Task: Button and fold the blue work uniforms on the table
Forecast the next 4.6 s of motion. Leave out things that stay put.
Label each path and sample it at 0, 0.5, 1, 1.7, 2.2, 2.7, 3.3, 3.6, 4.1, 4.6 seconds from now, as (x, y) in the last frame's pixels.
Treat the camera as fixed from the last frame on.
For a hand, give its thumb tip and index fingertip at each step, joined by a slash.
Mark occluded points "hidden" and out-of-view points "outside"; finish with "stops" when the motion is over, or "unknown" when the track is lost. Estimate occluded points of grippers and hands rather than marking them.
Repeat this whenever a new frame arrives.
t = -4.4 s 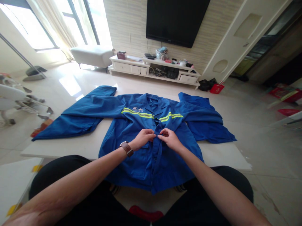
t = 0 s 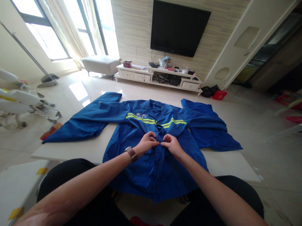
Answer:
blue work jacket with yellow reflective stripes: (157, 132) (158, 133) (157, 133) (156, 138) (156, 137) (156, 139) stops
left hand: (162, 143)/(156, 138) (160, 144)/(157, 138) (160, 143)/(158, 139) (156, 137)/(156, 138) (153, 137)/(151, 137) (156, 135)/(156, 134) (154, 134)/(156, 134) (154, 136)/(156, 134) (156, 134)/(157, 135) (160, 136)/(160, 137)
right hand: (161, 143)/(164, 141) (160, 141)/(163, 141) (161, 141)/(163, 140) (165, 137)/(163, 136) (167, 134)/(166, 135) (169, 137)/(163, 132) (166, 140)/(162, 141) (167, 144)/(161, 144) (167, 139)/(160, 131) (165, 144)/(160, 135)

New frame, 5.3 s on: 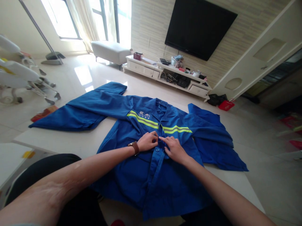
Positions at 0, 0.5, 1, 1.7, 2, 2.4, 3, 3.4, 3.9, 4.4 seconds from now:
left hand: (158, 142)/(156, 145) (156, 140)/(159, 136) (155, 140)/(159, 135) (154, 140)/(157, 135) (154, 140)/(157, 135) (155, 139)/(157, 135) (155, 140)/(158, 137) (154, 141)/(157, 139) (156, 141)/(155, 142) (155, 140)/(155, 142)

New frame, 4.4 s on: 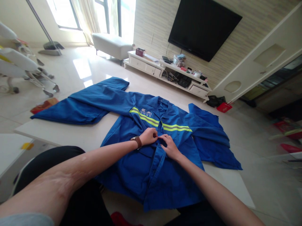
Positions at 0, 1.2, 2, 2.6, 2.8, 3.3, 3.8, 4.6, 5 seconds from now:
right hand: (161, 144)/(158, 138) (161, 144)/(157, 140) (161, 144)/(156, 140) (161, 144)/(155, 139) (161, 144)/(155, 140) (161, 145)/(156, 140) (160, 145)/(155, 141) (160, 145)/(155, 141) (166, 135)/(165, 135)

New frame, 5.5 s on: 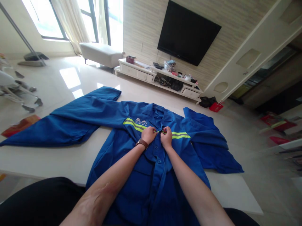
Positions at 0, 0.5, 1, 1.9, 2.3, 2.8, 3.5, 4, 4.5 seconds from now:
right hand: (163, 133)/(163, 133) (162, 133)/(159, 133) (158, 133)/(157, 133) (158, 133)/(157, 133) (158, 134)/(157, 134) (158, 133)/(157, 134) (158, 133)/(156, 133) (160, 135)/(158, 135) (159, 134)/(156, 133)

